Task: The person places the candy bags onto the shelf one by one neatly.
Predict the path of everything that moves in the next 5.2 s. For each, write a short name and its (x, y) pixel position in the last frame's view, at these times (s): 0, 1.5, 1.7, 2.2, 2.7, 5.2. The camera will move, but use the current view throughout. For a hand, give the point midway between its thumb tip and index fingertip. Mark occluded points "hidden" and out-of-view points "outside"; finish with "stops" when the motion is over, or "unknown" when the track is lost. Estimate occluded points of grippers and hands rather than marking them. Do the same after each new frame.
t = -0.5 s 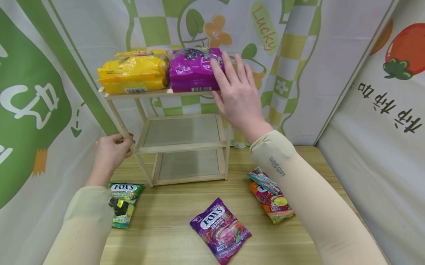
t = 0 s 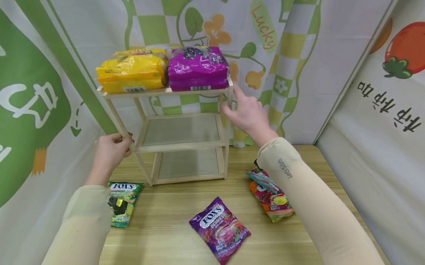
left hand: (128, 136) (128, 135) (128, 135) (128, 135) (124, 144) (112, 202)
right hand: (221, 91) (219, 115) stops

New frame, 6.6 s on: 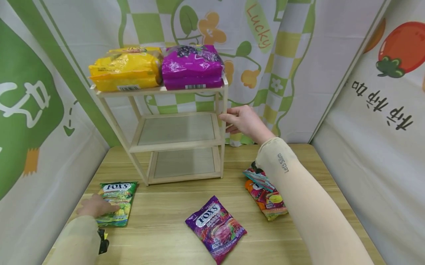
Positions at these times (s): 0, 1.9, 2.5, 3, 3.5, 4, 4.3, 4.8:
green Fox's candy bag: (115, 203) hidden (118, 196) (120, 197) (120, 201) (123, 200) stops

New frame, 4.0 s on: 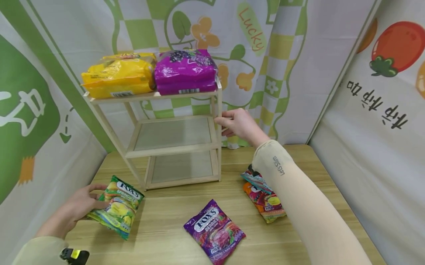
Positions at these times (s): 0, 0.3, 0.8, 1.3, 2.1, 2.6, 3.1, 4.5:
green Fox's candy bag: (120, 205) (120, 206) (122, 204) (124, 201) (129, 194) (131, 192) (132, 187) (136, 177)
left hand: (106, 191) (106, 191) (108, 189) (110, 187) (114, 181) (116, 179) (117, 175) (119, 166)

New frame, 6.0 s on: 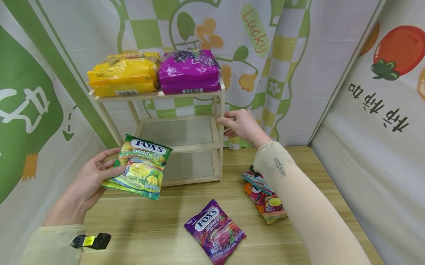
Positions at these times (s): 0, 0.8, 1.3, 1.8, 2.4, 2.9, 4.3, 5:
green Fox's candy bag: (141, 166) (142, 162) (143, 162) (144, 160) (145, 159) (145, 157) (147, 155) (148, 150)
left hand: (121, 157) (121, 156) (122, 156) (123, 155) (120, 154) (120, 155) (133, 163) (131, 160)

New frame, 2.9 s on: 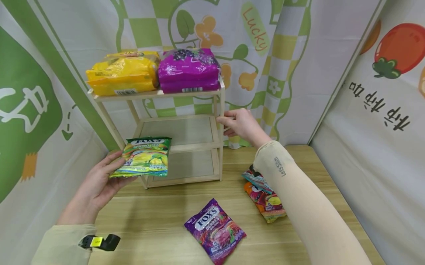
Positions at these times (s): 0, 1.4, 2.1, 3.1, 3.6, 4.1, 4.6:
green Fox's candy bag: (145, 157) (146, 154) (147, 150) (149, 147) stops
left hand: (119, 154) (133, 162) (130, 159) (138, 157) stops

